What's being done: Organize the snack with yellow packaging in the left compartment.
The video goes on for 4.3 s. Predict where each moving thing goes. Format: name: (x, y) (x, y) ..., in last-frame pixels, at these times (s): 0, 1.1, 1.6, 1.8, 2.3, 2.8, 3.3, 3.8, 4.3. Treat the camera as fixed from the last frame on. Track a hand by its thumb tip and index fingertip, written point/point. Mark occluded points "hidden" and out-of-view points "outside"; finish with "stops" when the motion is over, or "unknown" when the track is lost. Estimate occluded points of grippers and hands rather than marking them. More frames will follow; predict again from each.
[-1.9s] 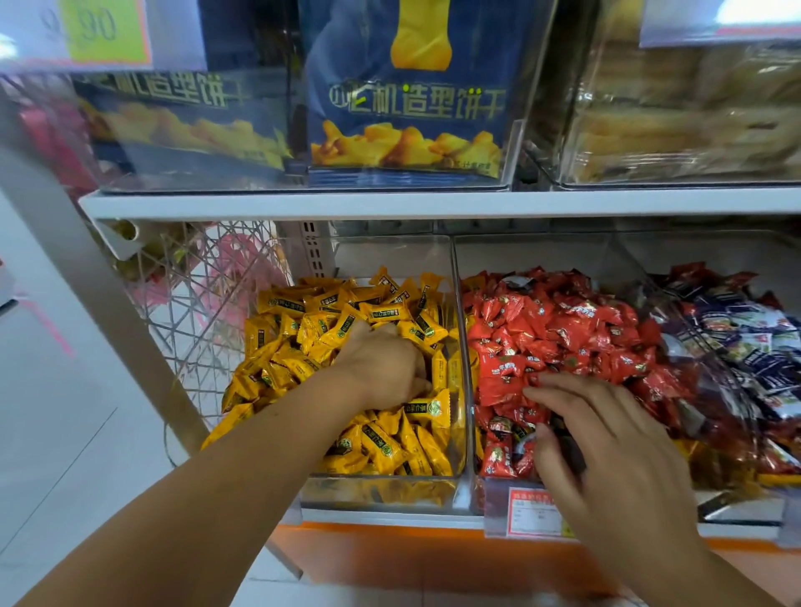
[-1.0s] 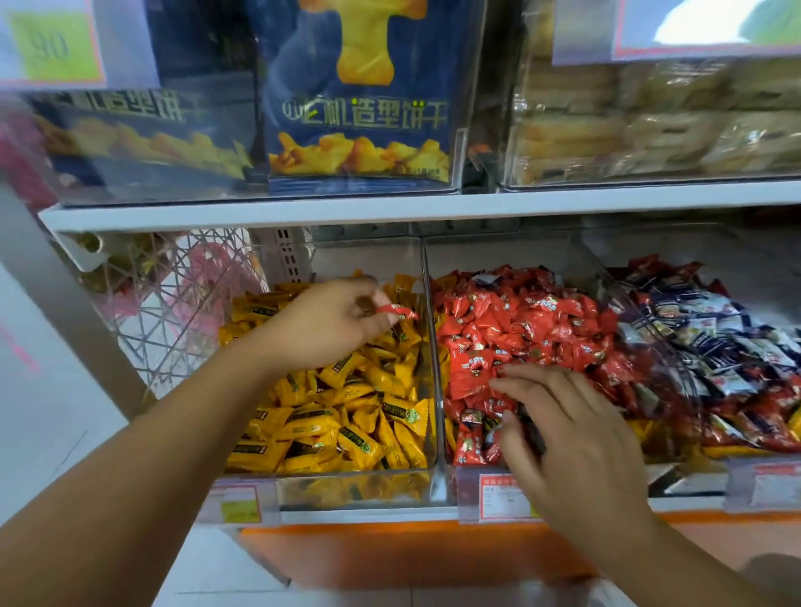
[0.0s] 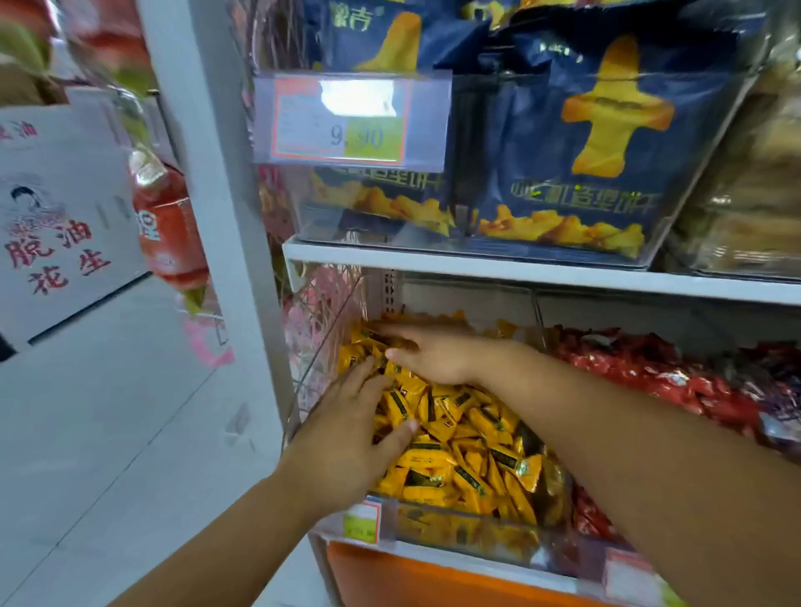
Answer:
left hand: (418, 415)/(396, 365) (435, 428)/(409, 376) (429, 433)/(410, 384) (425, 434)/(404, 374) (415, 444)/(413, 384) (419, 440)/(414, 388) (436, 436)/(427, 381) (431, 437)/(422, 386) (428, 434)/(420, 389)
right hand: (381, 357)/(373, 330) (424, 393)/(413, 381) (399, 377)/(383, 368) (422, 385)/(410, 381) (385, 375)/(375, 369) (462, 373)/(441, 342) (418, 380)/(396, 365) (429, 381)/(402, 369) (417, 377)/(393, 365)

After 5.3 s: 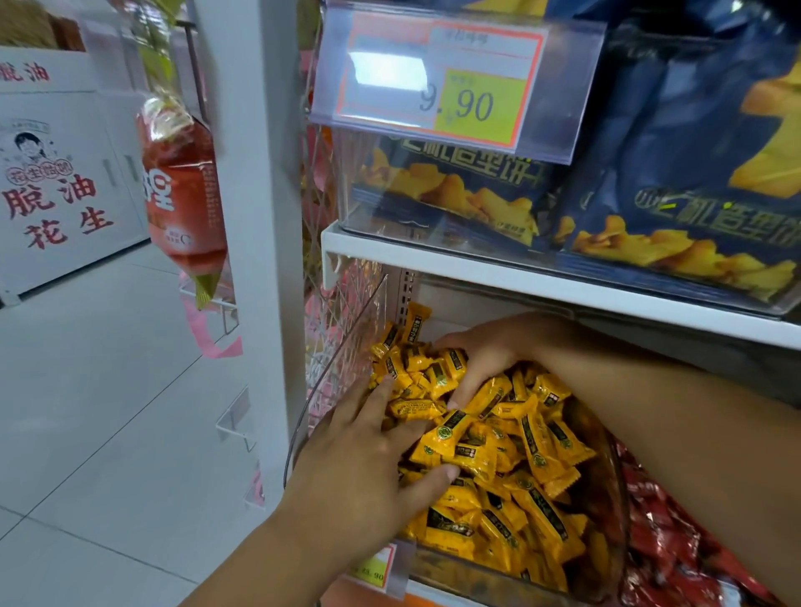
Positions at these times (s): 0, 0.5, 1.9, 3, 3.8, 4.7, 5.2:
purple and white wrapped candy: hidden hidden (423, 365) (449, 374) (439, 408) (413, 415) (415, 421)
left hand: (456, 471)/(440, 401) (458, 465)/(438, 399) (457, 469)/(432, 406) (453, 466)/(444, 394) (450, 415)/(449, 408) (414, 421)/(412, 418) (418, 430)/(417, 423)
right hand: (446, 406)/(429, 352) (427, 404)/(425, 390) (437, 384)/(414, 377) (449, 377)/(447, 363) (531, 377)/(515, 356) (464, 367)/(443, 333) (478, 369)/(500, 362)

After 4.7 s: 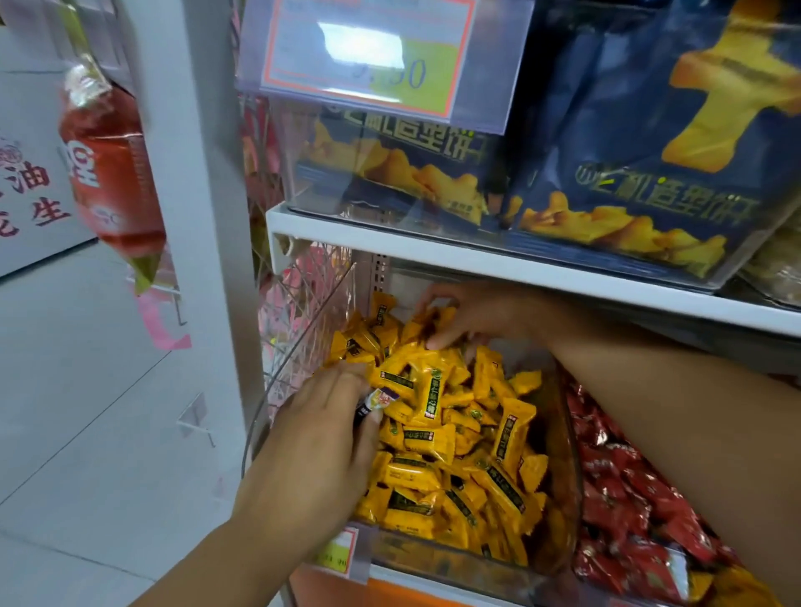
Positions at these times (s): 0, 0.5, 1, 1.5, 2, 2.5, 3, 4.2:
purple and white wrapped candy: (377, 402) (378, 407) (378, 407) (379, 407) (380, 407) (395, 397) (405, 414) (404, 414)
left hand: (377, 408)/(375, 405) (381, 416)/(380, 410) (383, 416)/(383, 408) (381, 415)/(381, 405) (382, 417)/(381, 408) (397, 406)/(396, 401) (407, 423)/(412, 411) (406, 424)/(410, 413)
right hand: (431, 354)/(411, 321) (446, 356)/(469, 349) (435, 341)/(440, 353) (455, 391)/(458, 392) (463, 384)/(431, 350) (424, 334)/(402, 308) (480, 343)/(449, 338) (481, 365)/(429, 322)

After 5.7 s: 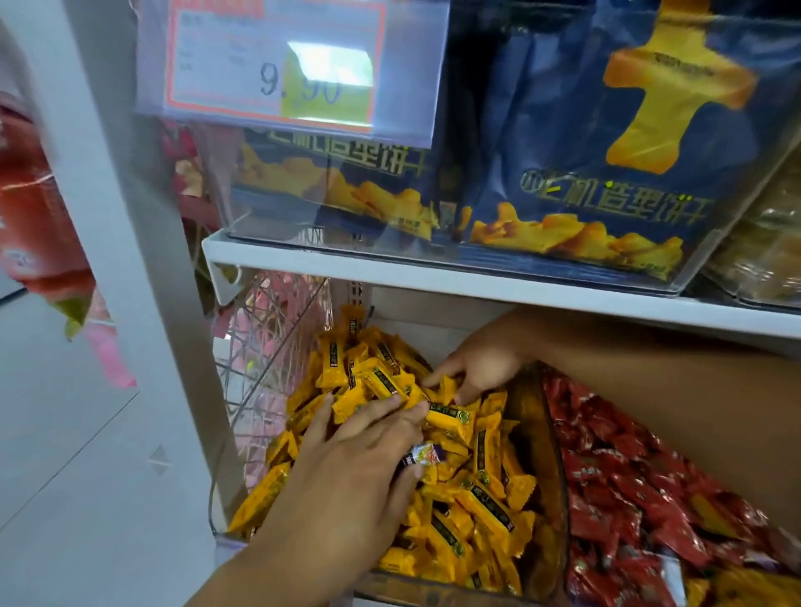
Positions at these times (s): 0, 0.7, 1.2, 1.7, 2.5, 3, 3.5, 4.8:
purple and white wrapped candy: (422, 456) (419, 457) (421, 455) (395, 435) (269, 497) (261, 577) outside (258, 598)
left hand: (423, 460)/(429, 443) (422, 461)/(425, 445) (419, 459)/(426, 439) (399, 443)/(408, 430) (282, 502)/(284, 469) (267, 598)/(271, 570) outside (273, 598)/(262, 574)
right hand: (451, 399)/(421, 378) (403, 390)/(399, 371) (443, 377)/(419, 357) (420, 354)/(399, 312) (320, 435)/(288, 407) (364, 386)/(353, 367) (376, 415)/(355, 383) (327, 418)/(311, 416)

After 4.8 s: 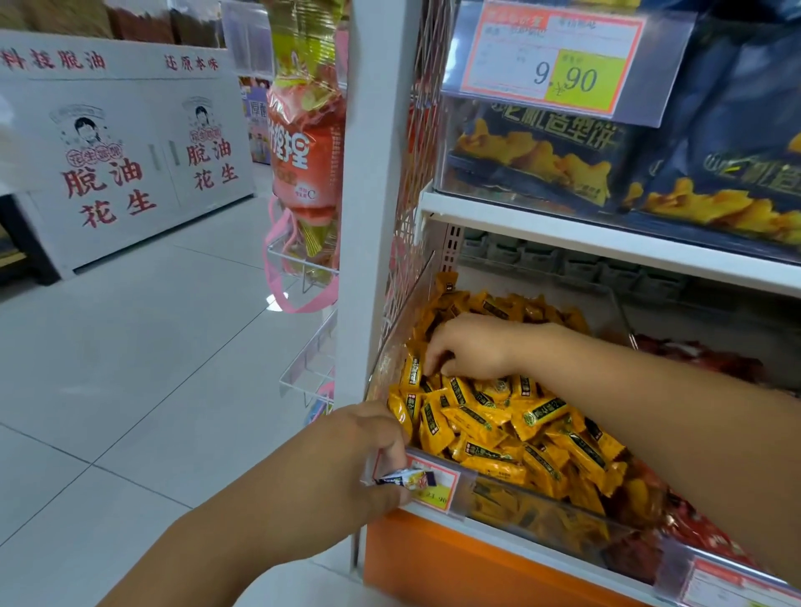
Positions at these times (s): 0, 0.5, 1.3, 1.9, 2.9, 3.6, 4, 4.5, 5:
purple and white wrapped candy: (405, 478) (402, 460) (402, 460) (451, 440) (484, 448) (496, 449) (463, 444) (433, 443) (465, 450)
red wrapped candy: hidden hidden hidden (540, 343) (614, 397) (648, 354) hidden hidden hidden
left hand: (418, 480)/(407, 463) (412, 463)/(403, 454) (413, 467)/(404, 456) (463, 443)/(452, 436) (488, 453)/(479, 456) (502, 455)/(495, 449) (466, 449)/(457, 445) (440, 447)/(435, 451) (470, 458)/(469, 445)
right hand: (434, 368)/(416, 366) (436, 394)/(413, 372) (441, 389)/(427, 379) (542, 350)/(507, 304) (585, 360)/(563, 355) (635, 354)/(626, 338) (580, 444)/(523, 357) (461, 338)/(440, 285) (543, 421)/(497, 372)

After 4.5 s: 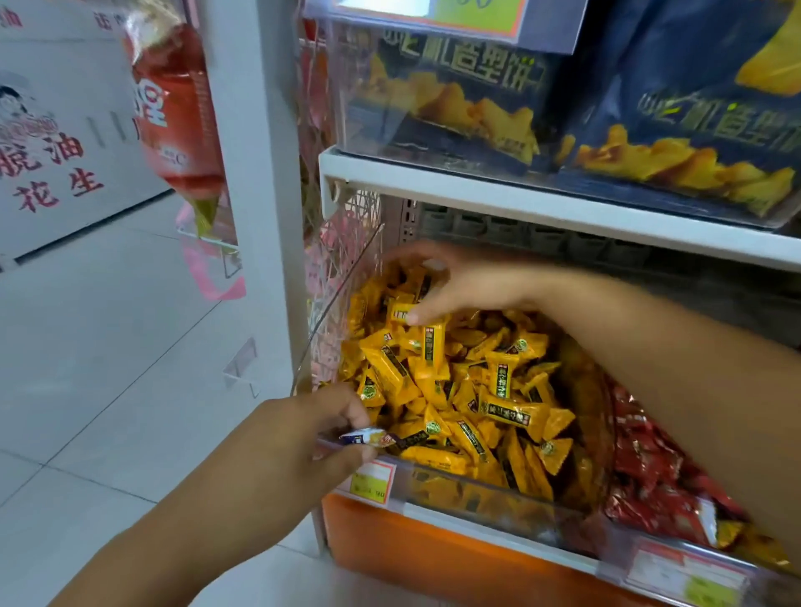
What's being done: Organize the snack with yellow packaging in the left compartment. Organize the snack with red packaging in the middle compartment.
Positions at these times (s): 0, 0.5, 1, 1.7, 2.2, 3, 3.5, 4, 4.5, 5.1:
purple and white wrapped candy: (365, 438) (402, 442) (401, 443) (401, 443) (390, 445) (372, 434) (462, 414) outside hidden hidden
left hand: (375, 441)/(365, 447) (408, 450)/(405, 438) (407, 453)/(409, 437) (408, 452)/(405, 437) (396, 452)/(399, 433) (386, 441)/(374, 442) (470, 429)/(468, 412) (749, 455)/(766, 433) (643, 414)/(627, 324) (682, 467)/(636, 348)
right hand: (405, 319)/(384, 261) (498, 401)/(453, 352) (479, 384)/(444, 344) (484, 454)/(412, 360) (501, 391)/(465, 352) (465, 460)/(422, 370) (479, 422)/(456, 399) outside (661, 481)/(631, 402) (708, 445)/(687, 365)

